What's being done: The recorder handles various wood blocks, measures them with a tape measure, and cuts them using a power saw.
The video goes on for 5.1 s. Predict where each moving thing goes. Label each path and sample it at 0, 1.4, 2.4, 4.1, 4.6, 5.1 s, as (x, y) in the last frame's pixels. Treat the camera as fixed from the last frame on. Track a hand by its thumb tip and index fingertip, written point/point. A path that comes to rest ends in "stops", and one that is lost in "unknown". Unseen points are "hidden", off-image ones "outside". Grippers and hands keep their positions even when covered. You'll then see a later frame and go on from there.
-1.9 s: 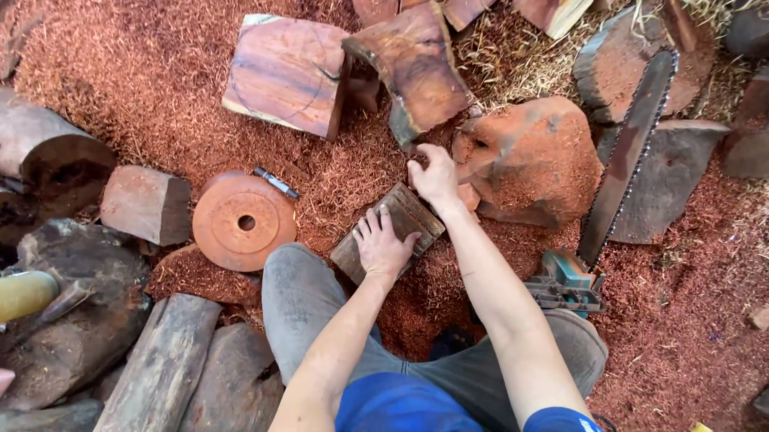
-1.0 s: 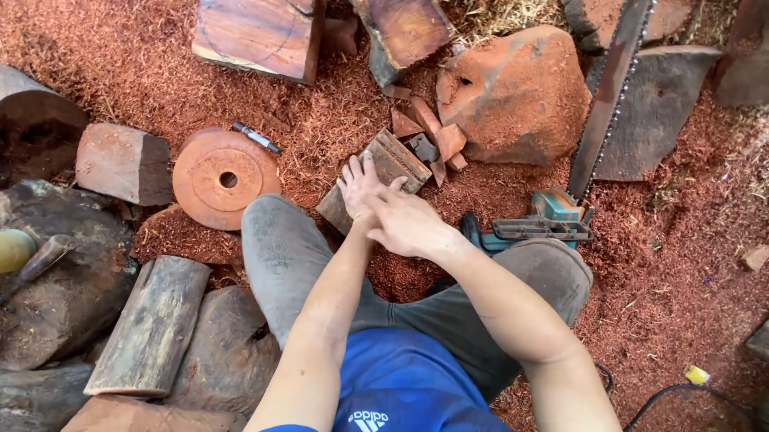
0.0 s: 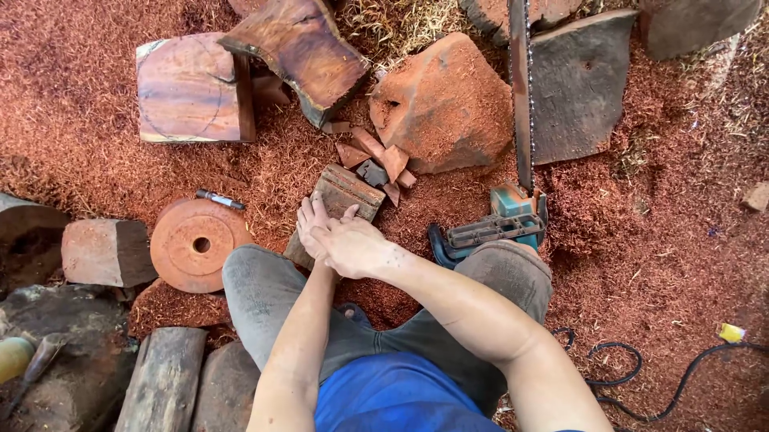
irregular reddish wood slab with bark edge: (303, 54) (303, 54) (282, 49) hidden hidden hidden
left hand: (360, 208)/(313, 191) (359, 206)/(315, 192) (343, 204)/(305, 191) (326, 202)/(295, 193) (328, 200)/(296, 190) (338, 196)/(306, 186)
right hand: (328, 266)/(320, 235) (327, 262)/(318, 234) (266, 92)/(271, 25) unknown

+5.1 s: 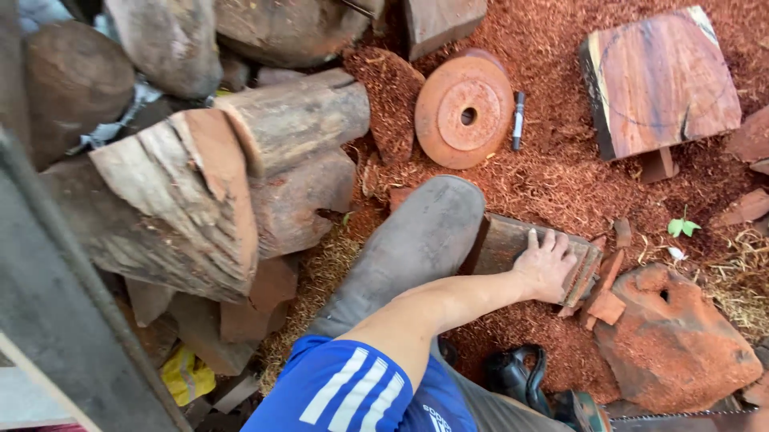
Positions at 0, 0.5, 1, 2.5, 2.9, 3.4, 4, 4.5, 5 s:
dark chunky wood block: (445, 22) (445, 22) (445, 22) outside outside (545, 219) (513, 291) (503, 285) (494, 287)
orange and black tape measure: hidden (504, 212) outside (287, 4) stops
left hand: (564, 296)/(569, 252) (503, 223)/(506, 206) outside (464, 20)/outside (478, 34)/outside (525, 196)/(562, 173) (501, 253)/(523, 265) (502, 212)/(522, 238) (500, 209)/(522, 235)
right hand: outside/(760, 374) (622, 335)/(637, 331) (602, 354)/(614, 349) (564, 391)/(582, 384) (566, 371)/(585, 365) (592, 342)/(602, 315) (574, 347)/(556, 314) (547, 362)/(565, 334) (550, 379)/(563, 344)

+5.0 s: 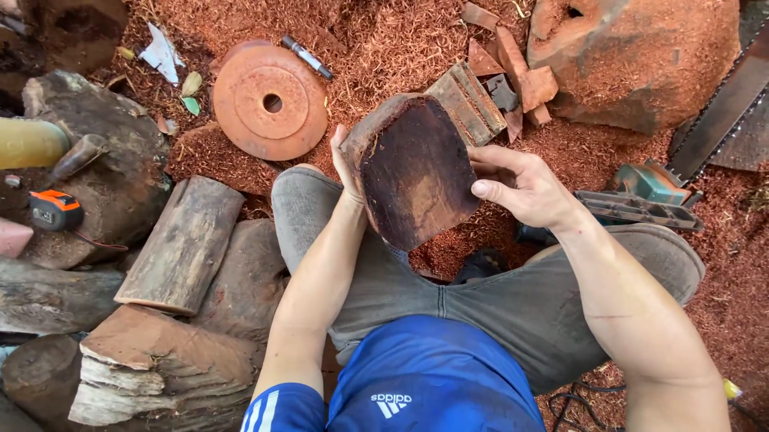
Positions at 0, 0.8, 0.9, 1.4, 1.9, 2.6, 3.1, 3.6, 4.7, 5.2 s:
dark chunky wood block: (410, 170) (459, 165) (467, 170) (446, 172) (442, 194) (462, 165) (463, 162) (454, 172) (455, 150) (455, 150)
orange and black tape measure: (56, 210) (56, 210) (56, 210) (56, 210) (56, 210) (56, 210) (56, 210) (56, 210) (56, 210) (83, 240)
left hand: (338, 126)/(378, 118) (427, 170)/(429, 113) (450, 180)/(441, 125) (437, 226)/(430, 171) (433, 254)/(421, 230) (446, 200)/(418, 175) (419, 176)/(450, 186) (407, 168)/(424, 148) (257, 226)/(213, 212) (123, 235)/(89, 235)
right hand: (476, 187)/(463, 152) (510, 129)/(485, 147) (516, 124)/(491, 147) (494, 137)/(495, 118) (468, 178)/(469, 148) (505, 140)/(498, 145) (494, 136)/(495, 135) (486, 177)/(513, 113) (502, 136)/(508, 105) (524, 147)/(527, 129)

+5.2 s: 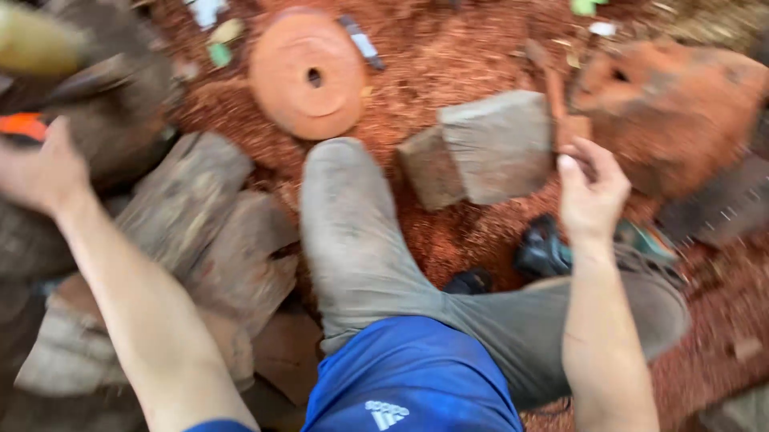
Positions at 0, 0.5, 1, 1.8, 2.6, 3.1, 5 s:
dark chunky wood block: (499, 146) (499, 146) (499, 146) (499, 146) (499, 135) (513, 160) (497, 160)
orange and black tape measure: (22, 130) (459, 216) (416, 206) (417, 212) (420, 175) (417, 228) hidden
left hand: (78, 138)/(31, 125) (462, 236)/(477, 151) (433, 196)/(424, 190) (432, 188)/(423, 193) (436, 140)/(424, 150) (443, 202)/(426, 208) unknown
right hand: (562, 159)/(570, 143) (469, 221)/(465, 201) (550, 151)/(550, 145) (556, 146)/(552, 150) (523, 159)/(523, 156) (564, 158)/(565, 150) (469, 197)/(546, 145)

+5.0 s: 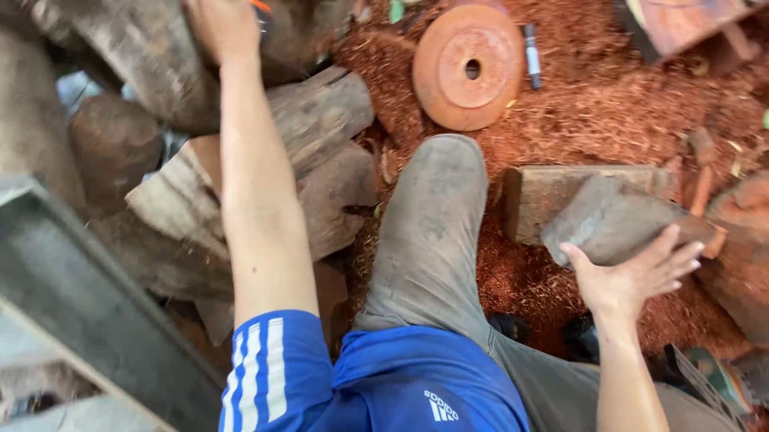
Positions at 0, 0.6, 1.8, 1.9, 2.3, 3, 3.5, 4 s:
dark chunky wood block: (622, 224) (645, 238) (643, 217) (640, 216) (649, 211) (638, 215) (622, 216) (684, 222)
right hand: (566, 248)/(681, 232) (632, 243)/(722, 240) (694, 241)/(685, 230) (695, 237)/(673, 234) (713, 227)/(676, 224) (695, 233)/(675, 233) (693, 234)/(672, 237) (746, 243)/(724, 236)

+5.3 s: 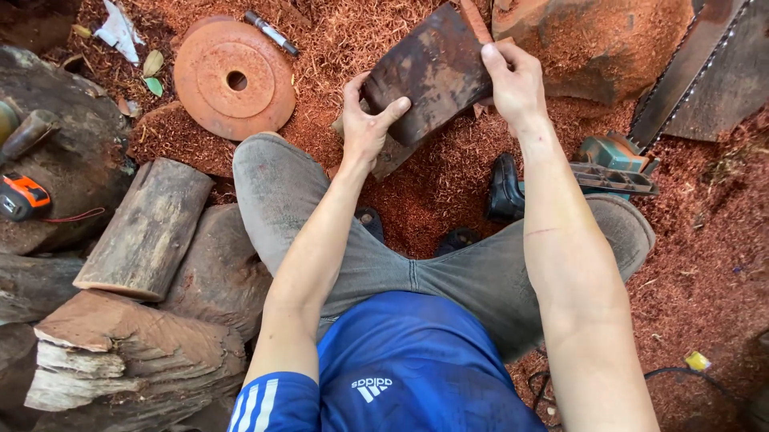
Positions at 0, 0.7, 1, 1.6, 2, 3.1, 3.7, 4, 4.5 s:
dark chunky wood block: (429, 74) (436, 74) (430, 78) (412, 100) (441, 136) (438, 111) (408, 132) (408, 132) (396, 145)
left hand: (406, 103)/(366, 71) (411, 88)/(383, 55) (381, 73)/(371, 57) (394, 116)/(371, 89) (451, 218)/(433, 181) (421, 161)/(371, 136) (404, 312)/(377, 275) (402, 336)/(376, 315) (395, 348)/(376, 326)
right hand: (488, 50)/(479, 53) (495, 61)/(489, 64) (505, 57)/(503, 56) (426, 120)/(445, 109) (444, 101)/(437, 67) (538, 85)/(524, 73) (420, 272)/(439, 252) (448, 253)/(478, 230) (397, 162)/(408, 118)

